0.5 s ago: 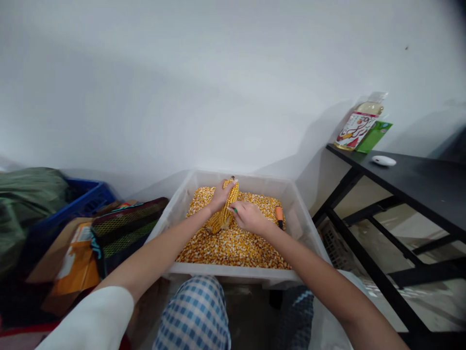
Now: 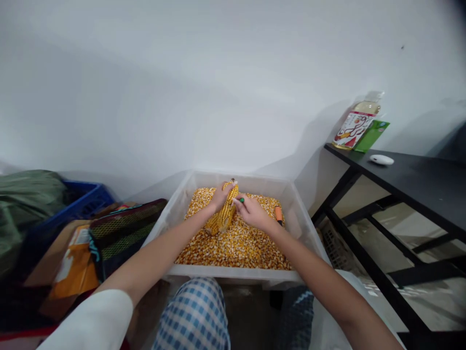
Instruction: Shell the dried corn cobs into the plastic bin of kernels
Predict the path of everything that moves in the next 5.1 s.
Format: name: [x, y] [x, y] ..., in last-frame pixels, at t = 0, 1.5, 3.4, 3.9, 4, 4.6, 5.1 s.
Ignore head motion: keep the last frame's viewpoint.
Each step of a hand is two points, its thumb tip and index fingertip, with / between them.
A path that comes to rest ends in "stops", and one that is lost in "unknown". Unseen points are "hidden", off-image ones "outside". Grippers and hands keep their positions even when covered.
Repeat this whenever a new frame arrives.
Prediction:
yellow dried corn cob: [229, 204] [224, 195] [223, 196] [219, 195] stops
left hand: [235, 184]/[234, 189] [232, 180]/[224, 182] [229, 180]/[225, 182] [216, 175]/[221, 182] [216, 175]/[222, 182] [229, 181]/[225, 181] [224, 178]/[220, 181]
right hand: [236, 203]/[234, 204] [238, 208]/[240, 212] [237, 205]/[239, 214] stops

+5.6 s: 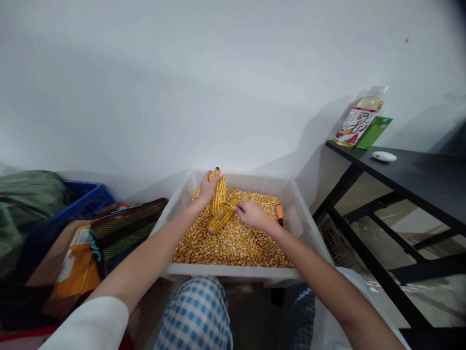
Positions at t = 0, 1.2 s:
yellow dried corn cob: [218, 192] [235, 193]
left hand: [222, 174]/[218, 179] [245, 190]/[238, 186]

